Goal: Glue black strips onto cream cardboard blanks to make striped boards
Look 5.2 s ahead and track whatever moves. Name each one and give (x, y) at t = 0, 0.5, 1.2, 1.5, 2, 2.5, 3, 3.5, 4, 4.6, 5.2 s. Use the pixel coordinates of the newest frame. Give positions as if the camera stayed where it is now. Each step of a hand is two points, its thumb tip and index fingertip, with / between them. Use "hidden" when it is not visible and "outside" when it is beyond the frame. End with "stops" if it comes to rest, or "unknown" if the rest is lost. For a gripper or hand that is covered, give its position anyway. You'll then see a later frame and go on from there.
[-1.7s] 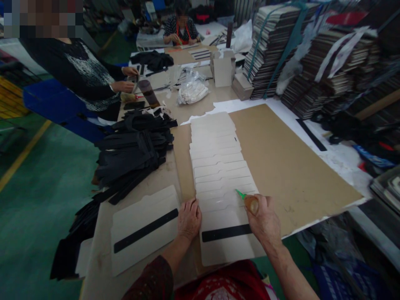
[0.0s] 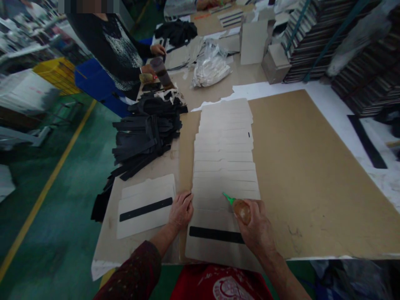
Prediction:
amber glue bottle with green nozzle: (241, 209) (270, 208) (262, 206) (255, 205) (242, 202) (218, 196) (207, 195) (207, 195) (210, 196) (223, 199) (207, 186)
left hand: (190, 202)/(194, 195) (190, 203)/(195, 195) (190, 203)/(195, 196) (190, 203)/(194, 196) (190, 204)/(195, 196) (190, 204)/(194, 196) (187, 201)/(193, 198) (190, 192)/(195, 185) stops
right hand: (238, 213)/(242, 202) (264, 209)/(278, 205) (256, 207)/(267, 202) (249, 206)/(260, 201) (236, 203)/(246, 196) (216, 199)/(221, 191) (206, 198)/(210, 189) (207, 198)/(209, 189) (209, 199)/(212, 190) (222, 202)/(227, 193) (205, 189)/(210, 181)

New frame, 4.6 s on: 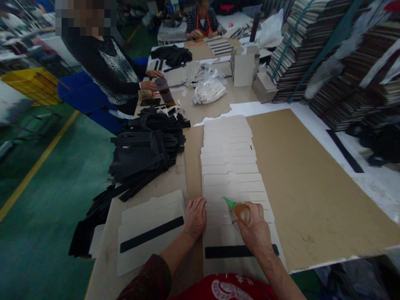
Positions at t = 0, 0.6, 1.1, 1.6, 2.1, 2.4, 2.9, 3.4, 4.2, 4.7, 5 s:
amber glue bottle with green nozzle: (241, 212) (223, 200) (231, 199) (237, 200) (236, 200) (245, 199) (240, 199) (253, 198) (268, 199) (270, 199) (258, 200)
left hand: (204, 206)/(207, 200) (205, 207)/(208, 200) (204, 206)/(208, 200) (205, 196)/(208, 194) stops
right hand: (240, 215)/(244, 206) (221, 203)/(225, 194) (229, 203)/(232, 194) (235, 203)/(239, 195) (235, 203)/(238, 195) (243, 203)/(246, 195) (241, 204)/(243, 194) (253, 202)/(255, 194) (267, 202)/(272, 195) (267, 201)/(272, 195) (257, 202)/(261, 195)

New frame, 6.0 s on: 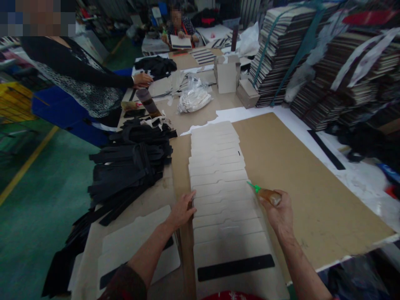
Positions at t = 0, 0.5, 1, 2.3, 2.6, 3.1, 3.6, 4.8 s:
amber glue bottle with green nozzle: (268, 195) (263, 195) (250, 196) (218, 196) (217, 195) (222, 196) (217, 194) (213, 186)
right hand: (262, 197)/(274, 192) (259, 197)/(266, 191) (247, 199)/(253, 191) (218, 199)/(220, 190) (216, 200)/(218, 191) (221, 200)/(223, 191) (214, 198)/(221, 188) (210, 190)/(216, 180)

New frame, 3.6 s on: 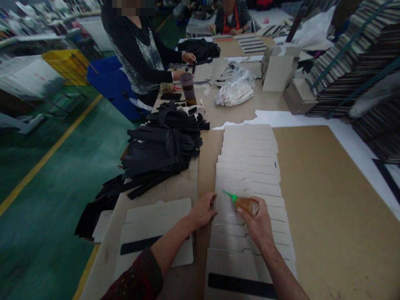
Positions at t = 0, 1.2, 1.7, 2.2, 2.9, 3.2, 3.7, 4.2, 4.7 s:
amber glue bottle with green nozzle: (246, 204) (244, 194) (236, 192) (242, 194) (258, 195) (254, 195) (261, 197) (275, 199) (288, 202)
left hand: (215, 213)/(217, 196) (218, 214)/(219, 186) stops
right hand: (242, 208)/(251, 199) (240, 198)/(247, 189) (235, 195)/(239, 187) (242, 197)/(246, 189) (257, 199)/(261, 191) (254, 199)/(257, 191) (261, 201)/(265, 194) (274, 203)/(279, 196) (285, 205)/(291, 199)

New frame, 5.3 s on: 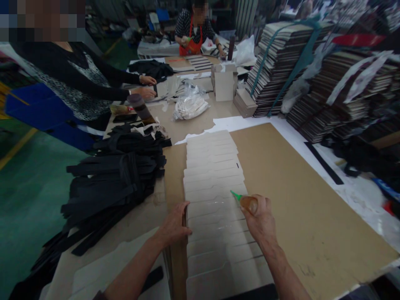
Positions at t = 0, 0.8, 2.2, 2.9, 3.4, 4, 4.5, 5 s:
amber glue bottle with green nozzle: (248, 203) (251, 190) (216, 192) (206, 193) (213, 193) (202, 186) stops
left hand: (189, 231)/(189, 203) (190, 232)/(190, 203) (192, 236)/(190, 204) (192, 237)/(190, 205) (183, 218)/(186, 202) (184, 191)/(185, 190) (186, 190)/(184, 191) (187, 190)/(184, 191)
right hand: (246, 206)/(251, 198) (247, 193)/(253, 187) (217, 195)/(219, 187) (204, 196)/(207, 187) (210, 196)/(214, 188) (200, 189)/(203, 180) (197, 190)/(200, 180) (202, 190)/(204, 180)

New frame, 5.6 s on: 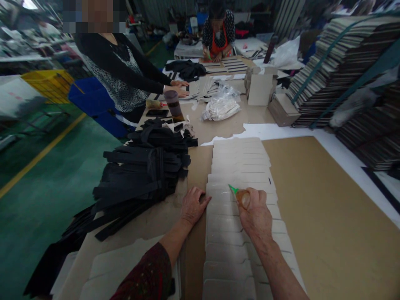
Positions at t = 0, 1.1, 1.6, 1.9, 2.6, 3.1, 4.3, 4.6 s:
amber glue bottle with green nozzle: (242, 197) (255, 198) (272, 198) (265, 198) (285, 200) (287, 191) (261, 187) (252, 185)
right hand: (241, 201)/(245, 192) (254, 201)/(258, 193) (270, 201)/(275, 195) (264, 202)/(269, 194) (281, 203)/(288, 197) (281, 192)/(293, 188) (258, 189)/(265, 183) (251, 189)/(257, 182)

